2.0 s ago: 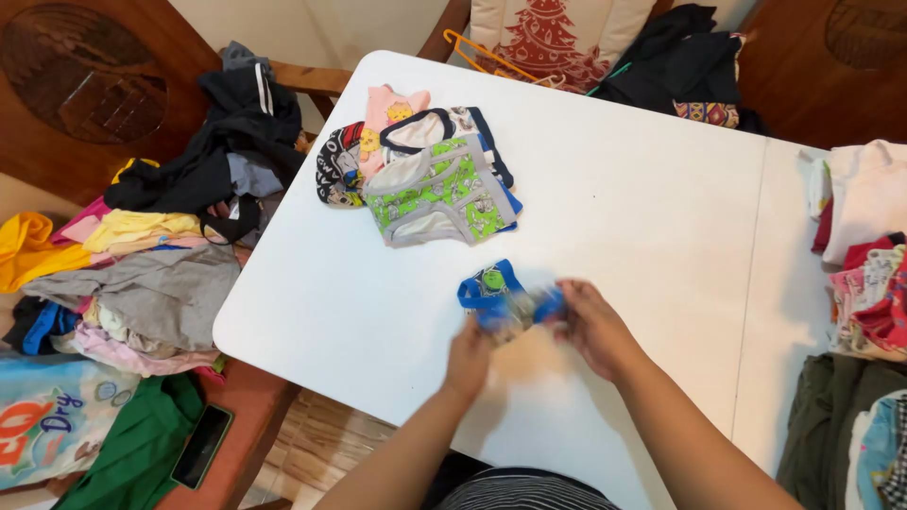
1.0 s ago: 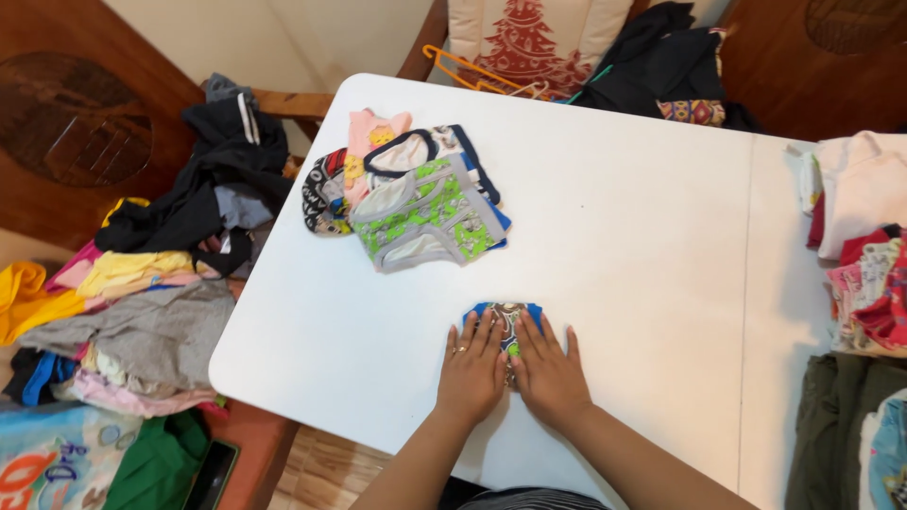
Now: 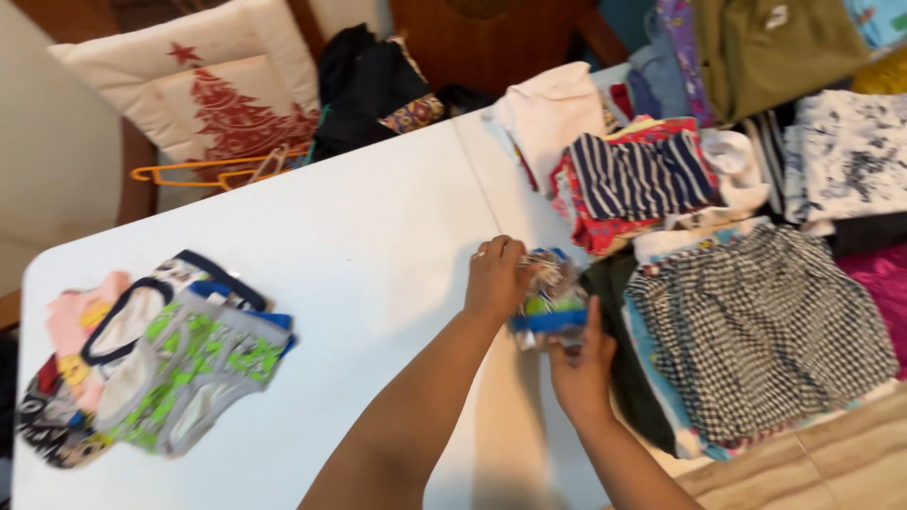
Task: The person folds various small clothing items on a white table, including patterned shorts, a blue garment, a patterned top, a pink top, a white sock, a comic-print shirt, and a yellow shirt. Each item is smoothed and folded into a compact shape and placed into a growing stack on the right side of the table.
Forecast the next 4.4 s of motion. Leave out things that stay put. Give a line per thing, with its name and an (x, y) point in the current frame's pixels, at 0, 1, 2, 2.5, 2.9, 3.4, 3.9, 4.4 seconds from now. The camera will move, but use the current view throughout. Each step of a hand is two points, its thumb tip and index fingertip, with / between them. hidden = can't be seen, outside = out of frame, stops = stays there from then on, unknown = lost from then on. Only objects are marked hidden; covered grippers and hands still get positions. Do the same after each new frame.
cartoon-print briefs with blue waistband: (547, 299) (531, 287) stops
green patterned briefs with gray trim: (191, 371) (191, 371) outside (312, 470) (331, 436) (334, 434) (348, 406) (321, 413)
left hand: (538, 269)/(524, 253) (272, 395)/(244, 373) outside/(175, 487) (181, 505)/(194, 486) (275, 454)/(257, 422) outside (308, 402)/(292, 393) (383, 435)/(344, 392)
right hand: (555, 341)/(592, 300) (322, 359)/(316, 333) (189, 470)/(180, 474) (420, 399)/(414, 389) (395, 411)/(385, 378) outside/(367, 501) (372, 380)/(375, 373) (359, 374)/(364, 361)

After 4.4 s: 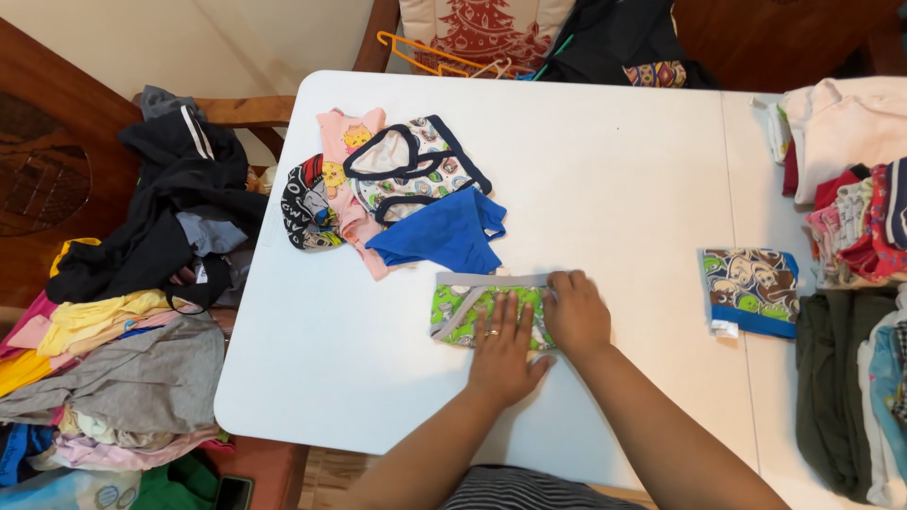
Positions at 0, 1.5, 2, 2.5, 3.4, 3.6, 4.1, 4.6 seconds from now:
green patterned briefs with gray trim: (493, 312) (495, 342) (510, 343) (595, 357) (800, 282) (800, 311) (785, 288) (839, 278)
left hand: (548, 356)/(528, 303) (466, 331)/(450, 314) (506, 328)/(485, 302) (605, 329)/(581, 324) (733, 268)/(731, 253) (755, 287)/(769, 285) (741, 295)/(720, 260) (768, 255)/(780, 228)
right hand: (545, 293)/(551, 284) (502, 313)/(521, 311) (517, 320)/(533, 304) (610, 367)/(615, 345) (803, 305)/(871, 260) (796, 313)/(872, 241) (762, 327)/(767, 318) (763, 335)/(819, 324)

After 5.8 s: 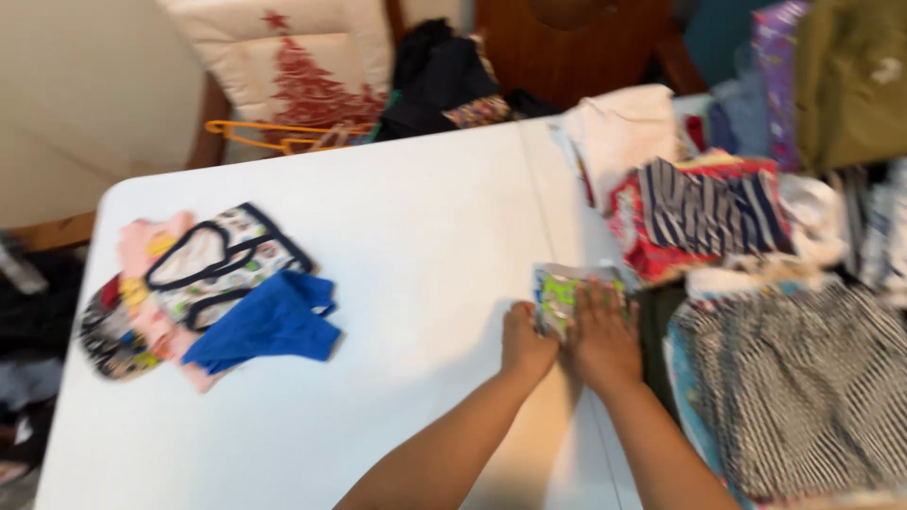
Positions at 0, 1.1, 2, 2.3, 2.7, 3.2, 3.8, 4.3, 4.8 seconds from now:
plain blue briefs: (269, 322) (287, 327) (370, 400) (381, 422) (378, 382) (388, 404) (363, 400) (372, 401) (365, 383)
left hand: (549, 321)/(529, 306) (249, 337)/(246, 325) (228, 463)/(234, 455) (213, 466)/(199, 457) (315, 418)/(310, 395) (367, 461)/(365, 441) (392, 452)/(377, 407) (382, 478)/(374, 420) (350, 412)/(353, 395)
right hand: (571, 323)/(582, 287) (277, 361)/(273, 305) (409, 408)/(436, 399) (442, 403)/(465, 387) (411, 387)/(402, 359) (388, 474)/(393, 454) (390, 403)/(397, 379) (408, 428)/(418, 423) (354, 403)/(359, 369)

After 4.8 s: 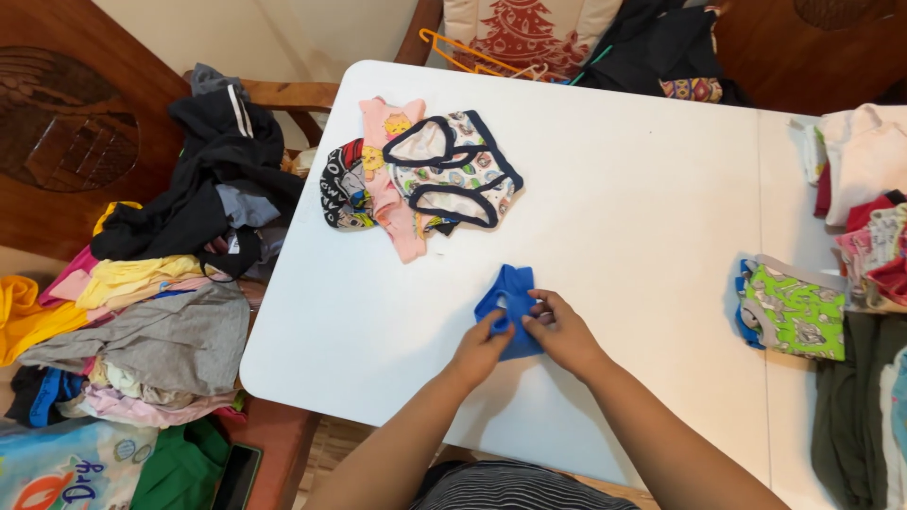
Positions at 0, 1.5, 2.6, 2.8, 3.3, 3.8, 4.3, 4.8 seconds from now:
plain blue briefs: (512, 312) (511, 376) (501, 351) (498, 337) (502, 331) (502, 363) (507, 372) (506, 320)
left hand: (509, 330)/(509, 317) (495, 366)/(511, 356) (479, 375)/(487, 368) (475, 339)/(476, 328) (491, 348)/(477, 317) (493, 432)/(505, 411) (509, 367)/(513, 323) (510, 327)/(511, 290)
right hand: (526, 322)/(531, 295) (557, 425)/(531, 407) (534, 403)/(521, 373) (521, 356)/(523, 344) (524, 313)/(525, 301) (530, 330)/(527, 318) (549, 357)/(529, 345) (554, 380)/(544, 362)

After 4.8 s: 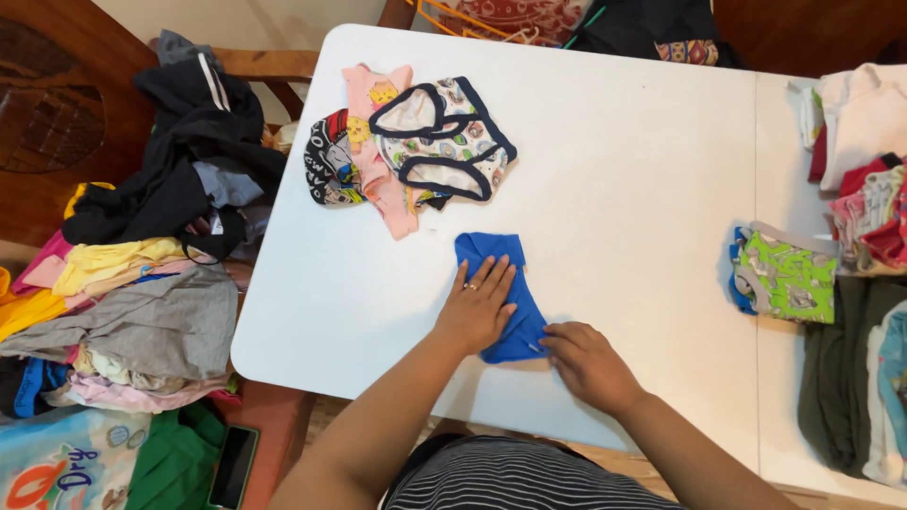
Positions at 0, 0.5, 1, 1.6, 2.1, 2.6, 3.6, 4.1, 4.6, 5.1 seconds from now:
plain blue briefs: (505, 302) (491, 295) (480, 283) (497, 288) (487, 282) (574, 305) (778, 267) (788, 270) (804, 281) (804, 281)
white printed briefs with navy trim: (442, 137) (442, 137) (442, 137) (442, 137) (442, 137) (442, 137) (442, 137) (442, 137) (442, 137) (443, 184)
left hand: (509, 309)/(509, 271) (479, 366)/(491, 349) (460, 281)/(448, 270) (478, 276)/(477, 265) (477, 299)/(481, 257) (559, 262)/(529, 218) (763, 297)/(760, 257) (718, 308)/(720, 269) (496, 269)/(481, 240) (420, 207)/(428, 172)
right hand: (553, 361)/(543, 343) (520, 333)/(525, 325) (511, 292)/(505, 277) (499, 253)/(505, 252) (491, 274)/(509, 270) (590, 299)/(604, 285) (807, 286)/(816, 250) (750, 280)/(795, 247) (525, 195)/(534, 174) (437, 223)/(437, 213)

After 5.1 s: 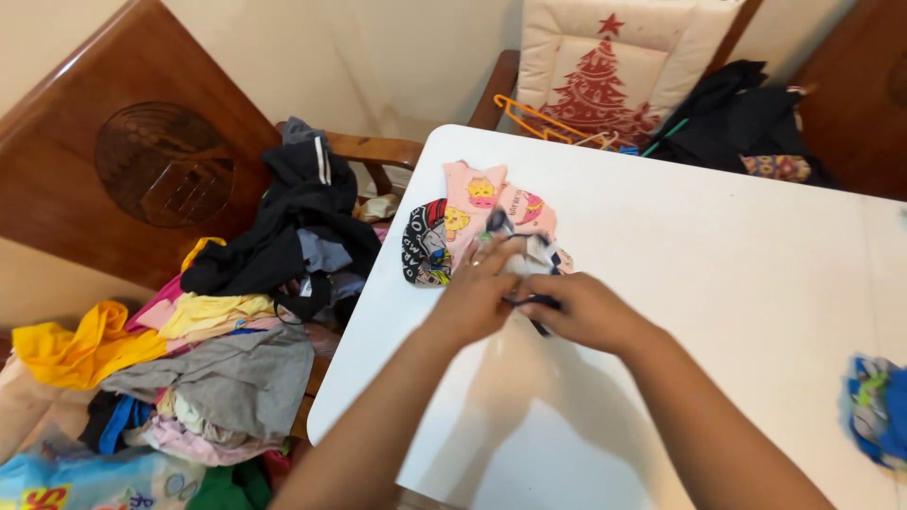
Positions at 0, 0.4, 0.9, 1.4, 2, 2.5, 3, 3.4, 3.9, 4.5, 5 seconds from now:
white printed briefs with navy trim: (527, 272) (582, 367) (652, 328) (686, 358) (658, 424) (656, 431) (613, 442) (621, 451) (620, 454) (618, 448) (618, 446)
left hand: (508, 295)/(520, 264) (518, 326)/(482, 316) (555, 307)/(546, 300) (604, 353)/(578, 346) (573, 434)/(593, 375) (588, 438)/(561, 427) (559, 400)/(543, 397) (609, 416)/(597, 392) (609, 424)/(612, 418) (600, 411)/(609, 404) (615, 405)/(607, 400)
right hand: (525, 313)/(524, 303) (646, 352)/(664, 344) (789, 356)/(791, 348) (825, 391)/(835, 387) (778, 449)/(732, 429) (787, 473)/(792, 463) (706, 426)/(717, 424) (693, 425)/(696, 415) (701, 439)/(701, 432) stops

